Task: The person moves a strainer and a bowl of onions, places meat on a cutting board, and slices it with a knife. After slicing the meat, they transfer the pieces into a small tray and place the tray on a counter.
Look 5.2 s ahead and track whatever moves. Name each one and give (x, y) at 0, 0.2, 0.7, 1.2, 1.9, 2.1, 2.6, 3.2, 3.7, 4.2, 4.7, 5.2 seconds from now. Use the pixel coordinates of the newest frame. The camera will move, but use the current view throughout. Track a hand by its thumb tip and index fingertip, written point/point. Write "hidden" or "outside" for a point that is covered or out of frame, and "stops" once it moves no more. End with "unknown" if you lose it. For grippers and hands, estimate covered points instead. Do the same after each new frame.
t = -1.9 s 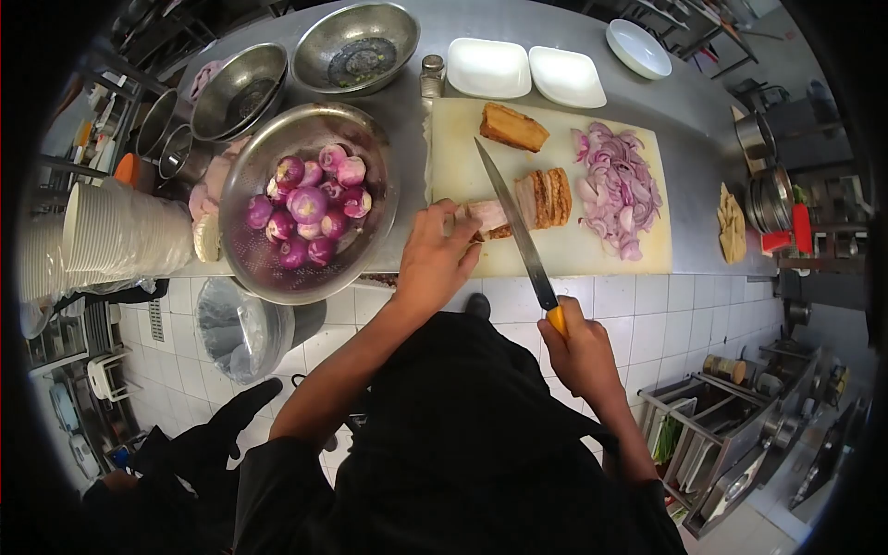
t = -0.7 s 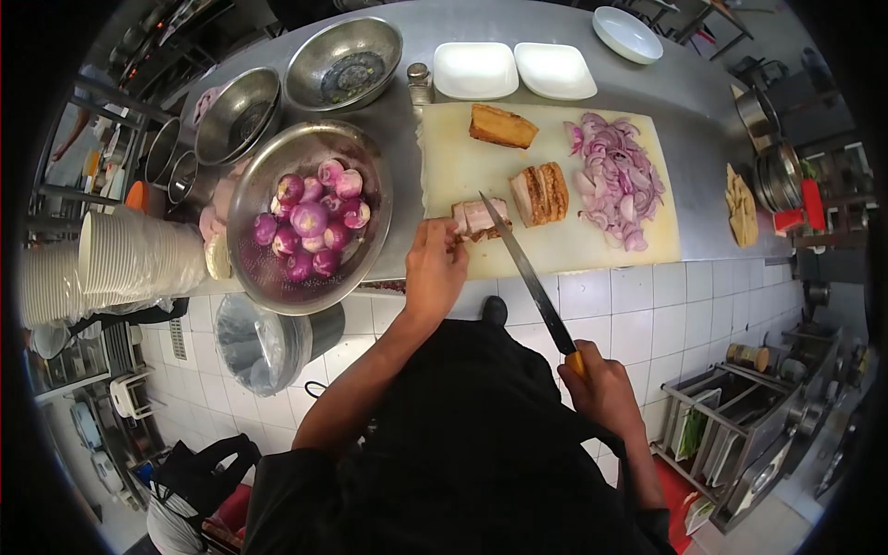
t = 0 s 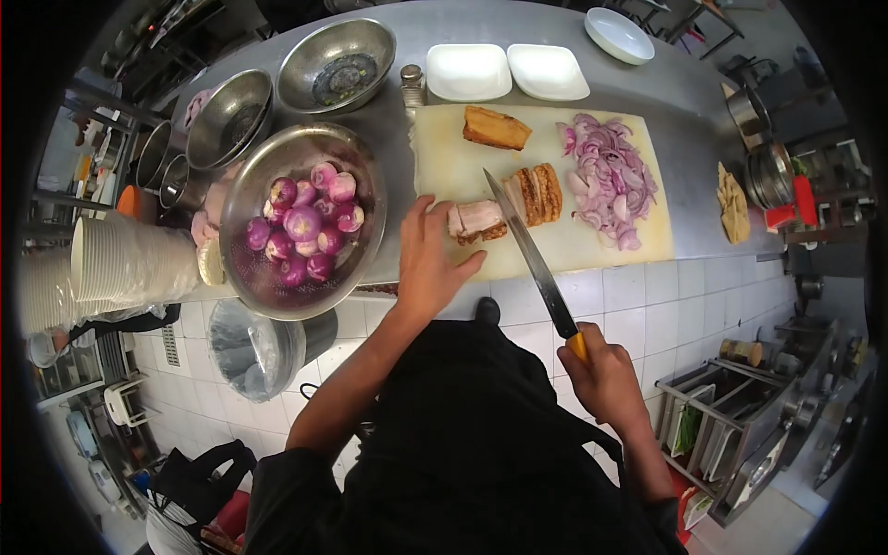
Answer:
long knife with yellow handle: (544, 280) (538, 277) (517, 259) (515, 265) (516, 265) (511, 256) (532, 267) (579, 340) (582, 331) (564, 309) (541, 304) (520, 288)
pale pork belly slice: (477, 221) (479, 223) (471, 220) (473, 221) (478, 219) (474, 218) (478, 217) (485, 215) (487, 212) (484, 220) (477, 217) (460, 196)
left hand: (473, 245)/(446, 205) (484, 239)/(474, 199) (473, 250)/(455, 204) (473, 254)/(456, 210) (490, 259)/(491, 241) (489, 258)/(488, 240) (483, 244)/(486, 232) (499, 251)/(501, 232) (498, 233)/(502, 225) (490, 250)/(484, 202) (481, 244)/(465, 202) (460, 219)/(450, 179)
right hand: (565, 353)/(577, 337) (557, 349)/(567, 334) (535, 324)/(544, 305) (527, 323)/(542, 320) (532, 321)/(547, 321) (524, 312)/(538, 309) (553, 332)/(568, 326) (600, 396)/(609, 383) (605, 386)/(616, 381) (583, 369)/(593, 361) (554, 367)/(565, 356) (527, 354)/(544, 346)

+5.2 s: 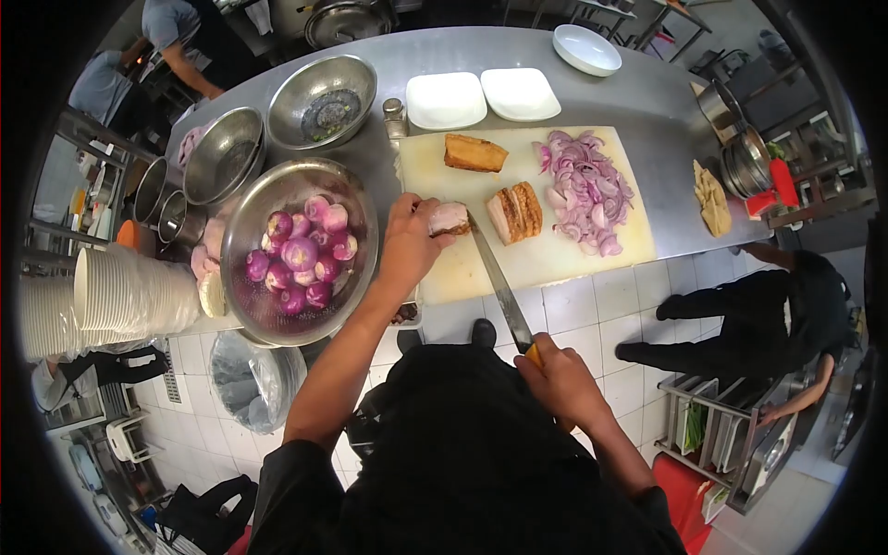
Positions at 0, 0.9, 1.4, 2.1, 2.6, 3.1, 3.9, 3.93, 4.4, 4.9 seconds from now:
long knife with yellow handle: (508, 300) (592, 306) (599, 298) (581, 306) (551, 317) (549, 312) (580, 291) (581, 292) (557, 291) (544, 298)
browned pork belly block: (515, 212) (521, 206) (531, 205) stops
left hand: (447, 241)/(435, 204) (536, 234)/(492, 191) (534, 235)/(511, 193) (500, 274)/(497, 235) (499, 277)/(498, 247) (497, 271)/(496, 249) (512, 260)/(517, 223) (512, 260)/(518, 224) (510, 269)/(510, 230) (499, 276)/(495, 242)
right hand: (520, 361)/(536, 353) (597, 360)/(603, 358) (608, 349)/(613, 344) (603, 359)/(611, 353) (567, 367)/(580, 362) (567, 357)/(578, 353) (591, 351)/(598, 349) (592, 352)/(599, 350) (571, 350)/(579, 345) (554, 348)/(562, 343)

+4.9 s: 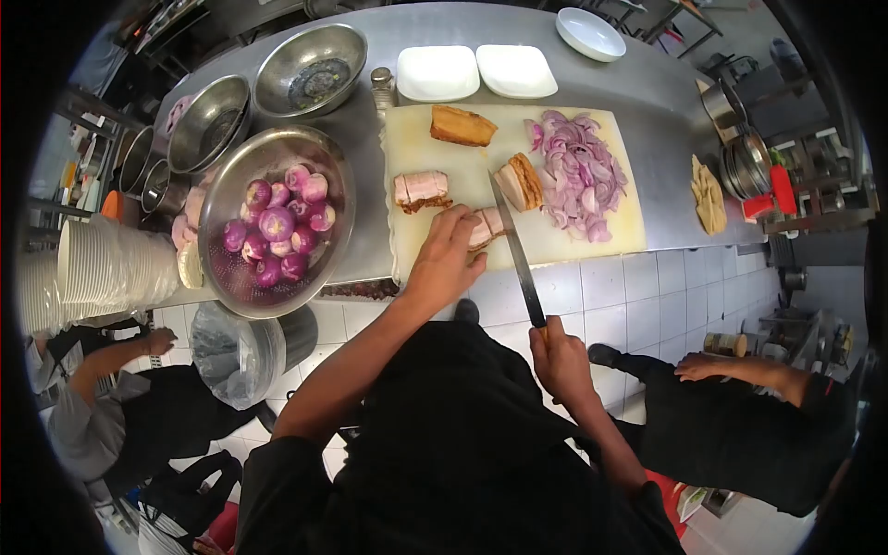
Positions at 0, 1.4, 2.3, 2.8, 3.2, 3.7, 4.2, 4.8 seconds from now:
long knife with yellow handle: (526, 280) (502, 277) (522, 275) (563, 299) (553, 312) (653, 317) (651, 182) (655, 169)
pale pork belly slice: (484, 226) (488, 226) (485, 229) (478, 223) (477, 209) (490, 225) stops
left hand: (480, 254)/(478, 219) (468, 255)/(465, 230) (473, 260)/(469, 241) (502, 252)/(518, 234) (499, 244)/(520, 240) (511, 271)/(531, 253) (583, 332)/(600, 311) (506, 434)/(508, 418)
right hand: (533, 333)/(542, 329) (509, 333)/(521, 335) (535, 331)/(546, 329) (587, 350)/(587, 350) (589, 364)/(588, 365) (656, 352)/(669, 338) (683, 238)/(683, 232) (643, 490)/(642, 490)

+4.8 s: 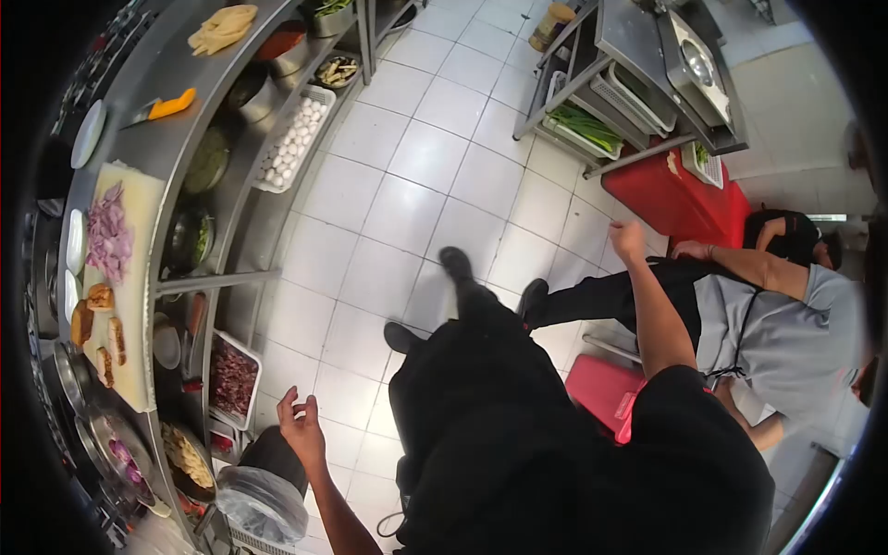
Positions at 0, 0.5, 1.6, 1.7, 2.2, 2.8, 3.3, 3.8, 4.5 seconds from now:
left hand: (310, 401)/(296, 388) (574, 240)/(567, 233) (612, 225)/(606, 216) (609, 226)/(602, 216) (559, 215)/(549, 203) (266, 435)/(241, 438) (142, 373)/(119, 372) (116, 349)/(109, 340) (115, 350)/(103, 344)
right hand: (610, 228)/(610, 228) (602, 216)/(602, 217) (570, 222)/(572, 223) (572, 235)/(574, 237) (586, 223)/(586, 222) (313, 289)/(314, 285) (134, 308)/(134, 303) (130, 313)/(127, 308) (122, 323)/(116, 311)

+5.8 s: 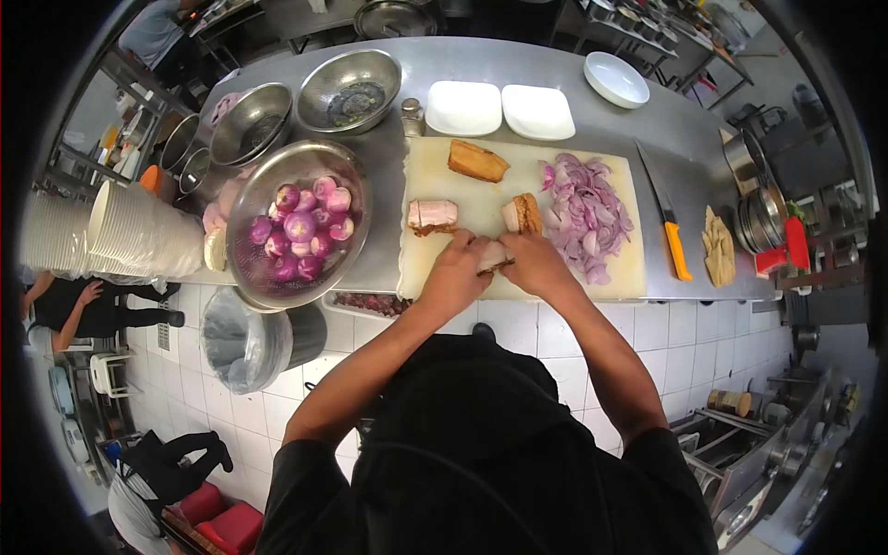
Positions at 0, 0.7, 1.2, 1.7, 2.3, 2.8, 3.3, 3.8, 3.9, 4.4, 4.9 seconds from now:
long knife with yellow handle: (666, 211) (666, 211) (666, 211) (666, 211) (666, 211) (664, 211) (694, 232) (607, 288) (604, 291) (613, 285) (571, 265)
browned pork belly block: (522, 215) (522, 215) (522, 215) (522, 215) (522, 215) (530, 218) (531, 218) (528, 217) (529, 218) (532, 221) (535, 236)
pale pork belly slice: (490, 254) (433, 202) stops
left hand: (489, 277)/(488, 241) (423, 223)/(428, 187) (424, 233)/(431, 192) (420, 232)/(431, 191) (483, 277)/(483, 236) (537, 240)/(506, 207) (535, 273)/(522, 240) (531, 223)/(511, 189) (527, 221)/(515, 192) (531, 220)/(523, 196) (534, 231)/(528, 212)
right hand: (505, 264)/(503, 252) (437, 218)/(448, 195) (448, 227)/(456, 208) (453, 226)/(456, 195) (651, 238)/(643, 249) (665, 246)/(678, 231) (692, 258)/(692, 247) (623, 318)/(624, 314) (620, 320)/(624, 319) (624, 303)/(635, 309) (577, 271)/(580, 269)

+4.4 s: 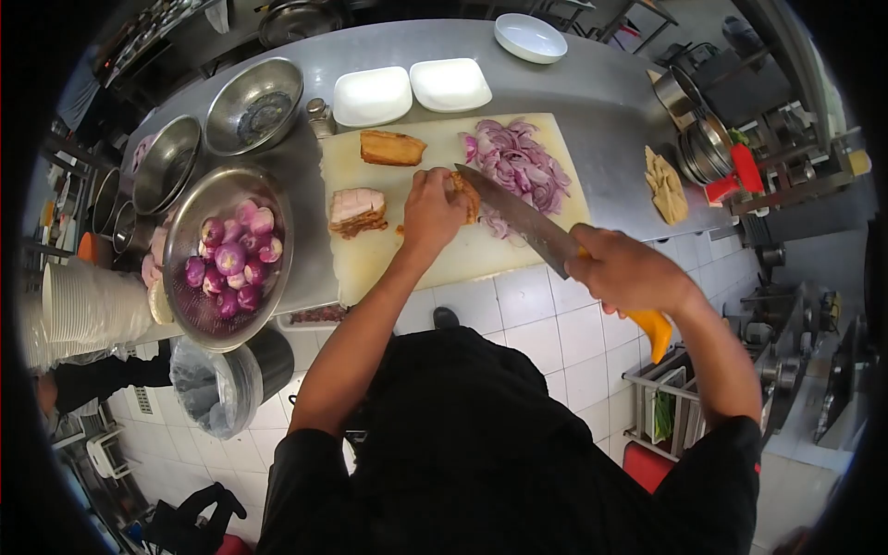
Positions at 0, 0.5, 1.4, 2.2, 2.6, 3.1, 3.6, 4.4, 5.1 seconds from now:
long knife with yellow handle: (558, 247) (512, 234) (512, 242) (511, 248) (508, 254) (510, 261) (503, 261) (487, 251) (555, 261)
browned pork belly block: (461, 197) (467, 211) (469, 216) (470, 218) (474, 212) (477, 210) (481, 210) stops
pale pork belly slice: hidden hidden hidden hidden hidden hidden hidden (455, 223) (448, 241)
left hand: (459, 196)/(446, 173) (465, 207)/(455, 188) (466, 208)/(453, 189) (467, 209)/(458, 189) (466, 208)/(457, 188) (469, 213)/(459, 190) (467, 215)/(458, 194) (449, 226)/(439, 194) (409, 266)/(413, 235)
right hand: (573, 264)/(587, 268) (516, 240)/(520, 237) (516, 252)/(522, 251) (516, 257)/(517, 258) (511, 266)/(516, 268) (518, 277)/(523, 277) (507, 284)/(515, 277) (495, 280)/(503, 273) (560, 301)/(568, 302)

